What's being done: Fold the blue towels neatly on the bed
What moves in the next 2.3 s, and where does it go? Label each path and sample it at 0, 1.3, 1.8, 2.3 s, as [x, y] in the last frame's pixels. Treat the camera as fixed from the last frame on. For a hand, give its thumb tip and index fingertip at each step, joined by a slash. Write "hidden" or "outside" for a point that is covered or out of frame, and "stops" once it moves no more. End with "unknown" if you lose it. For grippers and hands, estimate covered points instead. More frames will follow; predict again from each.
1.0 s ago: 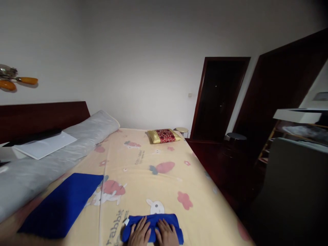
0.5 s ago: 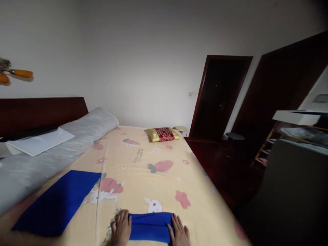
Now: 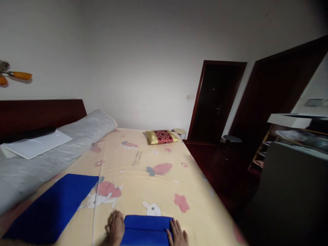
blue towel: [148, 230] hidden hidden [149, 223]

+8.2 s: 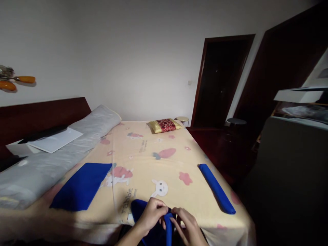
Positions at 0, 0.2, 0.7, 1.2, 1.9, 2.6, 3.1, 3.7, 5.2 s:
blue towel: [156, 227] [157, 227] [159, 223] [162, 216] [151, 211] [149, 212] [149, 213] [148, 213] [159, 203]
left hand: [171, 208]/[168, 218] [169, 204]/[166, 212] [159, 190]/[159, 199] [153, 185]/[148, 189] [146, 181]/[142, 189] [145, 182]/[140, 189] [146, 183]/[140, 190] [134, 203]/[135, 194] [102, 181]/[102, 180]
right hand: [173, 219]/[170, 214] [174, 219]/[172, 219] [171, 222]/[175, 219] [188, 210]/[183, 205] unknown

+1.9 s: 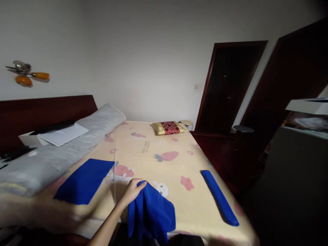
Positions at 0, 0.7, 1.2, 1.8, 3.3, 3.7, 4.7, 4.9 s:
blue towel: [151, 212] [150, 212] [149, 214] [148, 214] [159, 204] [162, 203] [162, 210] [164, 218]
left hand: [148, 181]/[144, 189] [147, 182]/[142, 189] [148, 183]/[141, 189] [135, 202]/[137, 193] [104, 177]/[104, 176] [101, 175]/[103, 174] unknown

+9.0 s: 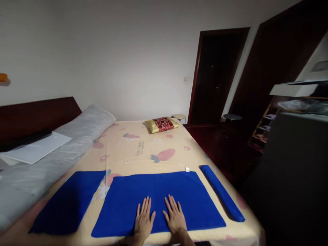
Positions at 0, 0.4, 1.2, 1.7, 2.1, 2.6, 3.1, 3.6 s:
right hand: [164, 210]/[165, 197] [200, 217]/[203, 203] [180, 192]/[180, 183] [158, 189]/[157, 179] [195, 183]/[195, 174] [169, 183]/[168, 173] [163, 184]/[163, 175] [175, 187]/[177, 178]

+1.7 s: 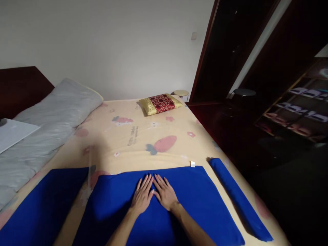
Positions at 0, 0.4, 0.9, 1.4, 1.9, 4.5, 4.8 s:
blue towel: [156, 206] [156, 206] [156, 206] [156, 206] [156, 206] [161, 227] outside
left hand: [151, 190]/[152, 177] [108, 184]/[106, 173] [143, 182]/[142, 170] [148, 182]/[148, 171] [128, 192]/[127, 180] [137, 166]/[134, 168] outside/[81, 227]
right hand: [155, 191]/[153, 178] [200, 179]/[201, 167] [168, 181]/[168, 170] [161, 182]/[161, 171] [176, 186]/[178, 174] [214, 245]/[203, 245] outside/[248, 224]

